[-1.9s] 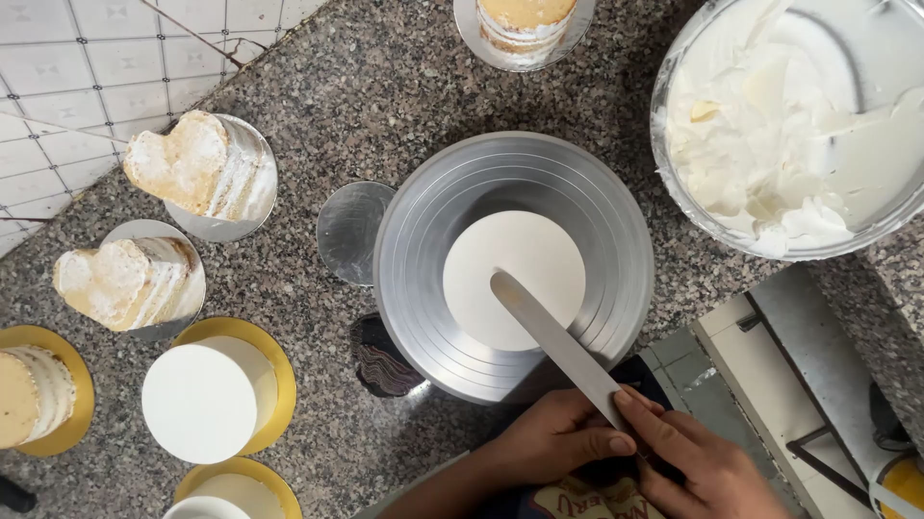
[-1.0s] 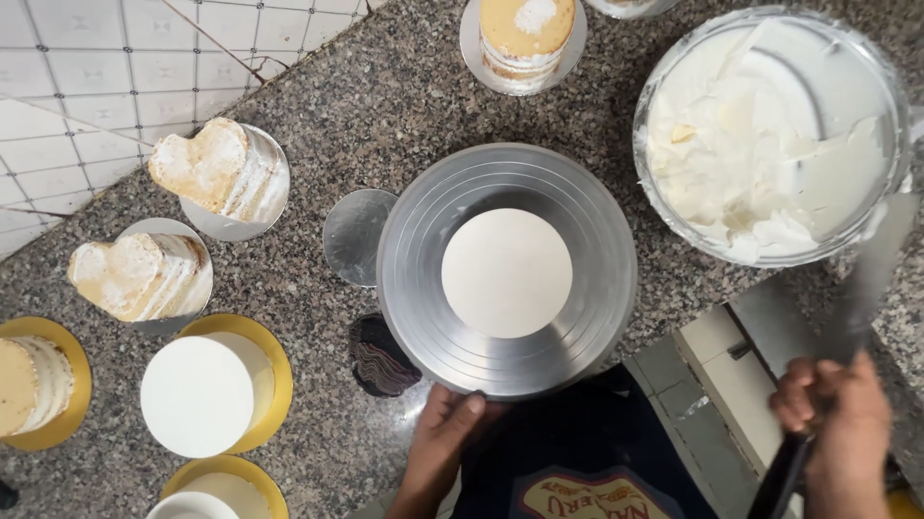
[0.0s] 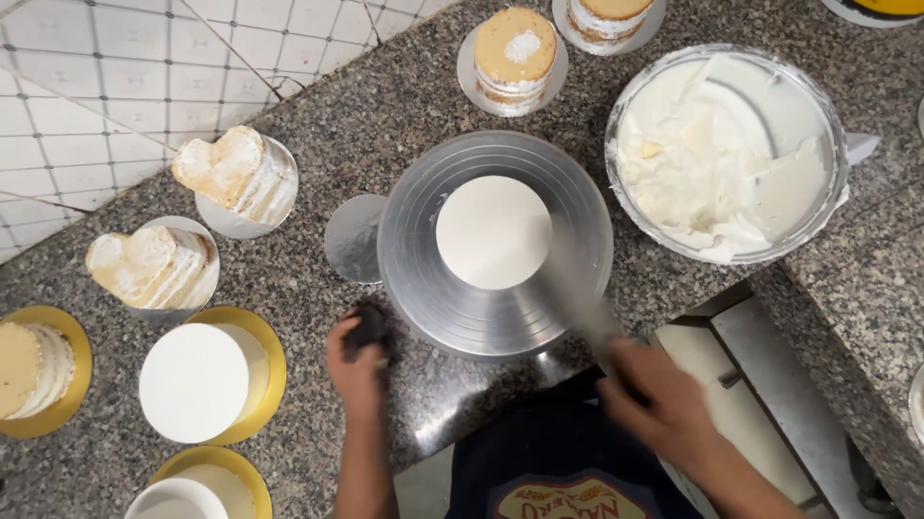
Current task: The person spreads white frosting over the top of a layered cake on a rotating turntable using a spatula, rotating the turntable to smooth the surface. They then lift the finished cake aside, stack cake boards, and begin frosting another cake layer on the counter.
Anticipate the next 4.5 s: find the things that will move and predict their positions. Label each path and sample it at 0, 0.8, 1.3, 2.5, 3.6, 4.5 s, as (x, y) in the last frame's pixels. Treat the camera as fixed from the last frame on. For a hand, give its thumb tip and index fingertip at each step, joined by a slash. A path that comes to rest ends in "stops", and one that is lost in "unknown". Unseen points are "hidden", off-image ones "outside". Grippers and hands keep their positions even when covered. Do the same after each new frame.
metal spatula with black handle: (599, 332) (563, 392) (653, 331) (603, 349) (596, 351) (589, 355)
round metal turntable: (495, 244) (495, 244) (493, 247) (508, 226) (509, 232) (510, 236)
dark patterned cloth: (367, 332) (390, 343) (417, 346) stops
left hand: (387, 348)/(367, 319) (418, 332)/(366, 323) (362, 202)/(384, 213) (628, 364)/(647, 355) (620, 365)/(640, 354) (609, 369)/(630, 356)
right hand: (606, 387)/(609, 345) (605, 452)/(580, 391) (664, 382)/(647, 325) (630, 410)/(615, 348) (619, 413)/(608, 348) (621, 419)/(605, 354)

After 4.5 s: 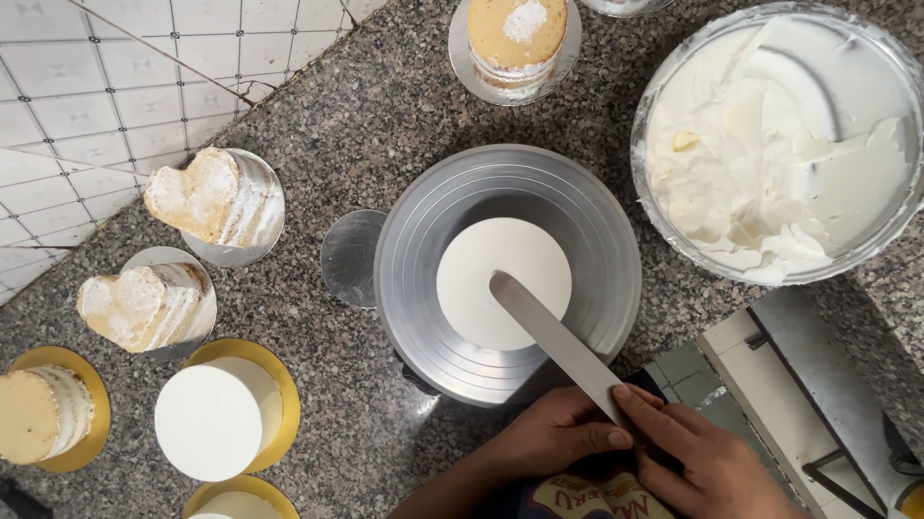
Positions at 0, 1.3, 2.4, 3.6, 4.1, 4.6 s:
metal spatula with black handle: (603, 389) (804, 383) (665, 386) (625, 333) (491, 372) (414, 413)
small round white frosted cake: (504, 284) (508, 278) (506, 283) (506, 283) (506, 283) (510, 219)
dark patterned cloth: (417, 381) (417, 381) (404, 396) (377, 389) stops
left hand: (625, 434)/(649, 406) (508, 427)/(513, 398) (407, 389)/(396, 359) (447, 419)/(421, 384) outside (474, 392)/(493, 373)
right hand: (640, 463)/(621, 390) (777, 394)/(786, 334) (668, 450)/(680, 399) (701, 373)/(653, 347) (459, 418)/(404, 406) (431, 450)/(434, 473)

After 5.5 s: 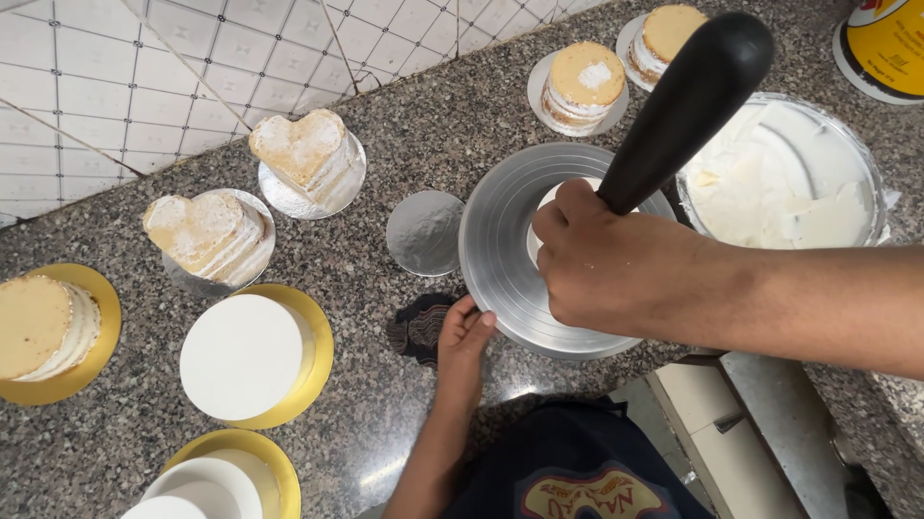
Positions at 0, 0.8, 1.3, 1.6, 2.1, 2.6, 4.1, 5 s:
metal spatula with black handle: (609, 205) (612, 207) (615, 206) (615, 208) (623, 211) (626, 214) (628, 218) (631, 223)
left hand: (489, 314)/(485, 295) (496, 305)/(486, 283) (535, 339)/(527, 308) (520, 321)/(509, 297) (527, 322)/(518, 300) (478, 285)/(473, 266) (498, 293)/(489, 275) (507, 302)/(502, 280)
right hand: (607, 261)/(610, 243) (603, 261)/(612, 246) (613, 262)/(624, 249) (610, 264)/(616, 249) (618, 273)/(622, 255) (619, 275)/(624, 254) (618, 282)/(619, 257) (628, 288)/(625, 263)

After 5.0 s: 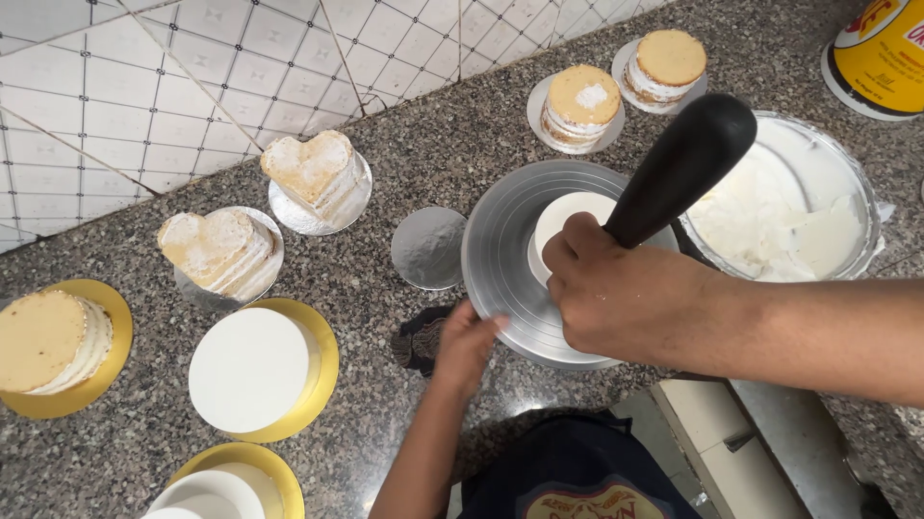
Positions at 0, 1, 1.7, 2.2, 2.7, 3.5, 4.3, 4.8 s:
left hand: (504, 318)/(499, 297) (514, 327)/(512, 311) (513, 327)/(509, 312) (472, 296)/(472, 280) (529, 344)/(527, 321) (485, 301)/(486, 296) (494, 303)/(492, 292) (512, 323)/(508, 309)

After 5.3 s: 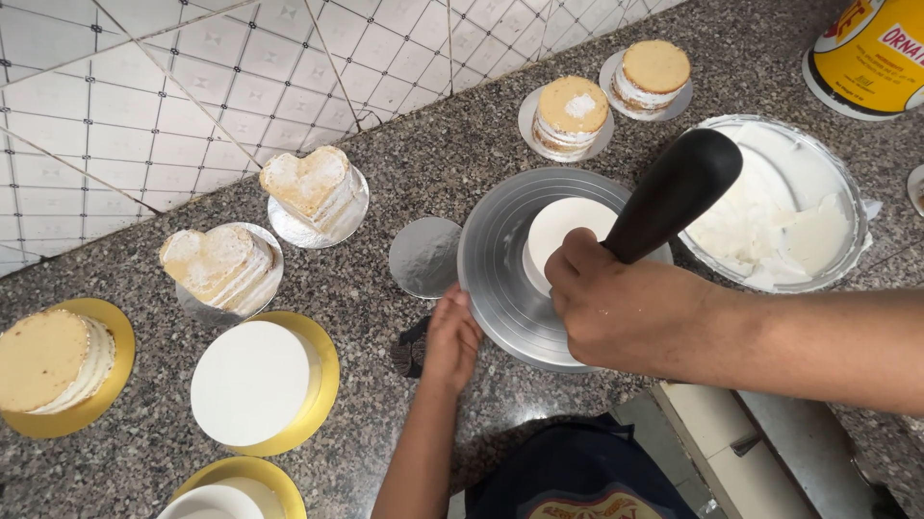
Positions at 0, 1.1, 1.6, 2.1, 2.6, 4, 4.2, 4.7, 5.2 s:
metal spatula with black handle: (616, 251) (622, 249) (625, 253) (638, 258) (771, 242) (774, 401) (777, 458) (764, 420) (574, 455)
dark patterned cloth: (410, 349) (410, 349) (410, 349) (410, 349) (410, 349) (410, 349) (435, 334) (467, 360) (578, 474)
left hand: (468, 292)/(474, 281) (513, 335)/(513, 315) (462, 304)/(465, 284) (472, 296)/(477, 294) (520, 348)/(526, 339) (478, 354)/(473, 333) (468, 335)/(428, 318) (488, 368)/(467, 352) (580, 447)/(519, 408)
right hand: (623, 303)/(621, 275) (625, 302)/(625, 279) (632, 309)/(622, 285) (645, 318)/(643, 296) (817, 259)/(795, 241) (765, 436)/(782, 392) (772, 494)/(779, 447) (778, 484)/(774, 426) (619, 495)/(585, 455)

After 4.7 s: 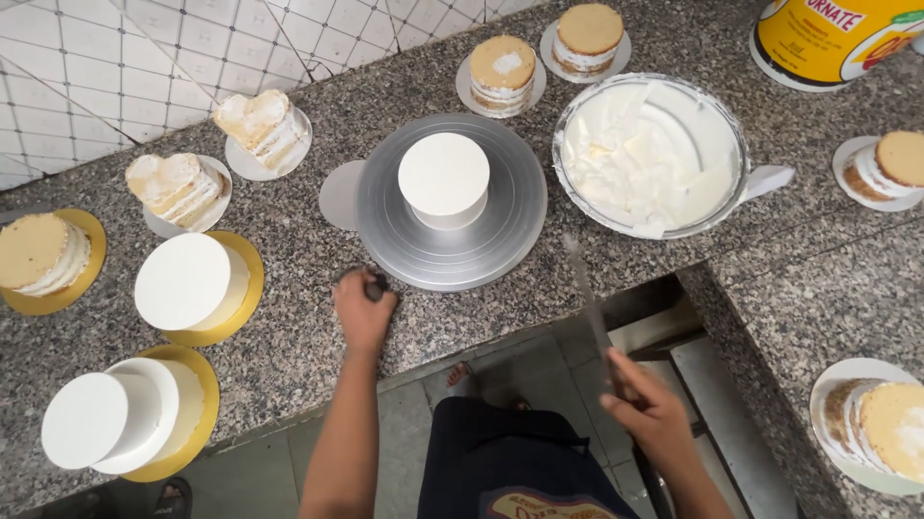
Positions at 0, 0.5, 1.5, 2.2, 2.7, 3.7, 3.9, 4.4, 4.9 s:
metal spatula with black handle: (603, 346) (410, 352) (538, 269) (366, 96) (354, 125) (367, 124) (369, 128) stops
small round white frosted cake: (443, 180) (443, 180) (443, 180) (427, 170) (429, 181) (434, 177) stops
dark patterned cloth: (370, 287) (405, 364) (328, 254) (276, 222) stops
left hand: (388, 296)/(372, 281) (411, 343)/(379, 314) (371, 249)/(335, 242) (400, 278)/(403, 257) (400, 270)/(406, 260) (414, 275)/(413, 258) (373, 254)/(373, 245) (410, 268)/(409, 249) (375, 249)/(380, 238)
right hand: (604, 401)/(612, 352) (439, 385)/(417, 351) (549, 293)/(531, 289) (382, 150)/(340, 136) (360, 177)/(364, 167) (381, 176)/(378, 166) (379, 179)/(373, 171) (383, 186)/(379, 174) (385, 189)/(383, 176)

